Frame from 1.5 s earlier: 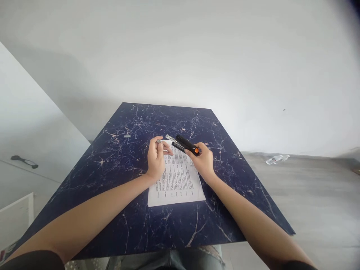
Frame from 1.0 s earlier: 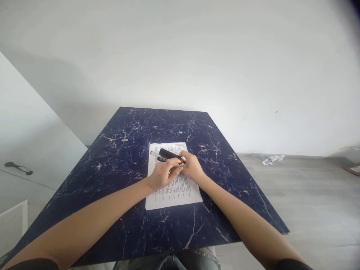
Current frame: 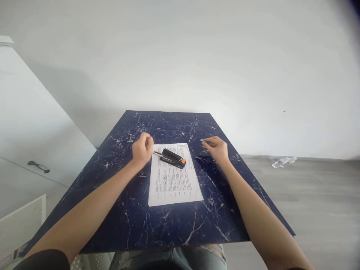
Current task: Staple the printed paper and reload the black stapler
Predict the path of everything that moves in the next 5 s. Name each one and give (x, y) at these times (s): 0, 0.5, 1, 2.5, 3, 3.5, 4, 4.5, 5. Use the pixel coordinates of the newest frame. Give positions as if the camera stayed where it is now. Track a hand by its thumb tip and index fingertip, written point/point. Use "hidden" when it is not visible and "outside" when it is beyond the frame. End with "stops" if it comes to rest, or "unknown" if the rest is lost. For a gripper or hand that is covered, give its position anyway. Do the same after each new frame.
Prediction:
strip of staples: (130, 141) (133, 142) (132, 134) (145, 139) (144, 138) (146, 141) (149, 141) (148, 138) (150, 142)
strip of staples: (202, 140) (211, 143) stops
left hand: (151, 141)/(151, 143) (133, 143)/(136, 143) (131, 135)/(133, 134) (146, 137)/(144, 138) (146, 138)/(145, 138) (148, 138)/(148, 141) (151, 143)/(151, 139) (149, 140)/(151, 138) (154, 145)/(154, 141)
right hand: (203, 144)/(203, 142) (212, 144)/(215, 141) (212, 143)/(214, 142) (214, 144)/(214, 144) (214, 145)/(213, 145) (214, 145)/(213, 145) (214, 146)/(213, 145) (214, 146)/(213, 145) (196, 146)/(195, 145)

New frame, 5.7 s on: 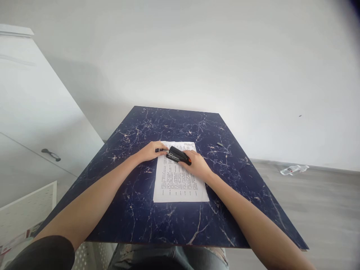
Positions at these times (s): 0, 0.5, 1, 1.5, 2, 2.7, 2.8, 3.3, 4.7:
black stapler with orange button: (178, 155) (179, 155) (182, 155) (184, 155) (183, 155) (185, 155) (188, 156) (216, 164) (233, 168)
printed paper sheets: (179, 172) (179, 172) (179, 172) (179, 172) (179, 172) (179, 172) (183, 173) (211, 180) (226, 185)
strip of staples: (220, 144) (220, 144) (220, 144) (220, 144) (220, 144) (220, 144) (220, 144) (220, 144) (244, 147)
left hand: (167, 153)/(170, 151) (166, 153)/(169, 150) (163, 154)/(169, 150) (168, 156)/(174, 150) (173, 156)/(179, 151) (174, 154)/(175, 149) (172, 150)/(173, 146) (173, 151)/(173, 150) (162, 151)/(156, 151)
right hand: (181, 162)/(181, 157) (181, 162)/(181, 157) (186, 160)/(184, 153) (188, 159)/(186, 152) (188, 160)/(185, 153) (188, 161)/(187, 155) (192, 161)/(192, 157) (221, 174)/(217, 166) (241, 146)/(254, 155)

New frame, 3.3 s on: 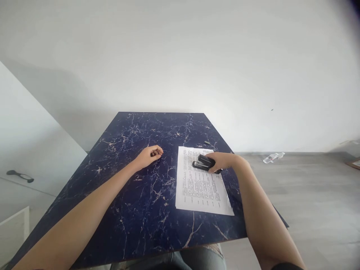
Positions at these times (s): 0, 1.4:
black stapler with orange button: (205, 163) (221, 164)
printed paper sheets: (201, 179) (217, 182)
strip of staples: (207, 143) (228, 144)
left hand: (162, 156)/(162, 154) (150, 157)/(144, 157)
right hand: (210, 172)/(206, 164) (226, 143)/(238, 150)

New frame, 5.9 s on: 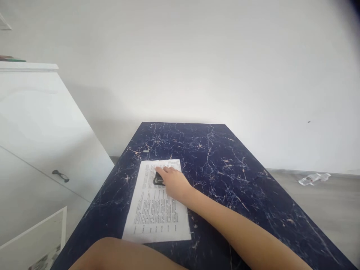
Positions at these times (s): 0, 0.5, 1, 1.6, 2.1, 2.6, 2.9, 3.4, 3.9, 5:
black stapler with orange button: (159, 178) (180, 181) (186, 180) (207, 164) (214, 165) (209, 165) (208, 165) (206, 166) stops
printed paper sheets: (159, 198) (180, 202) (181, 198) (188, 203) (189, 201) (190, 200) (189, 200) (189, 200) (190, 201) (189, 206)
right hand: (169, 183)/(157, 173) (187, 184)/(177, 173) (192, 185)/(182, 174) (210, 169)/(205, 162) (218, 168)/(209, 161) (211, 168)/(203, 159) (210, 162)/(203, 159) (207, 163)/(201, 160) (207, 163)/(201, 160) (206, 166)/(201, 163)

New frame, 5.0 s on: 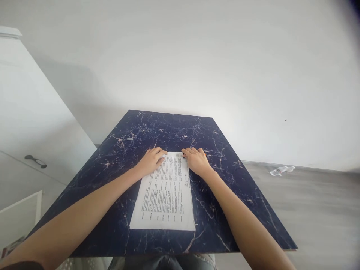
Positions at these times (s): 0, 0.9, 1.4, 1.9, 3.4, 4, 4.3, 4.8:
black stapler with orange button: (185, 155) (188, 154) (187, 155) (190, 153) (177, 158) stops
printed paper sheets: (166, 189) (168, 189) (168, 189) (168, 188) (173, 182) stops
left hand: (163, 158)/(168, 155) (163, 158)/(168, 155) (162, 158)/(168, 155) (163, 158)/(168, 155) (169, 169)/(170, 154) (168, 168)/(169, 154) (168, 168)/(169, 153) (167, 165)/(168, 152)
right hand: (185, 154)/(182, 151) (187, 153)/(183, 151) (185, 156)/(182, 153) (189, 152)/(185, 149) (179, 161)/(177, 154) (188, 155)/(183, 155) stops

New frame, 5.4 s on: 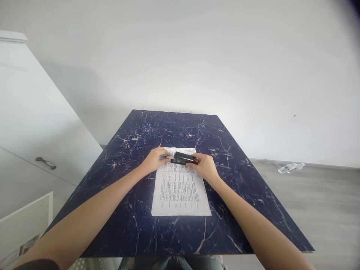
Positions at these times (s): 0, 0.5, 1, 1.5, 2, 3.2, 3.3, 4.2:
black stapler with orange button: (184, 159) (180, 157) (186, 151) (182, 156) (180, 161) stops
strip of staples: hidden hidden (159, 149) hidden hidden (223, 147) (224, 148) (213, 151)
strip of staples: (135, 139) (135, 139) (135, 139) (135, 139) (135, 139) (135, 137) (134, 137) (158, 141)
left hand: (172, 159)/(171, 157) (160, 144)/(172, 148) (162, 147)/(164, 146) (175, 166)/(179, 158) (176, 167)/(184, 161) (135, 143)/(137, 139) (135, 145)/(137, 139) (155, 147)/(161, 142)
right hand: (189, 163)/(190, 159) (190, 163)/(181, 160) (193, 155)/(192, 152) (184, 160)/(185, 160) (181, 165)/(182, 162) (223, 146)/(224, 149) (225, 147)/(225, 150) (209, 146)/(206, 145)

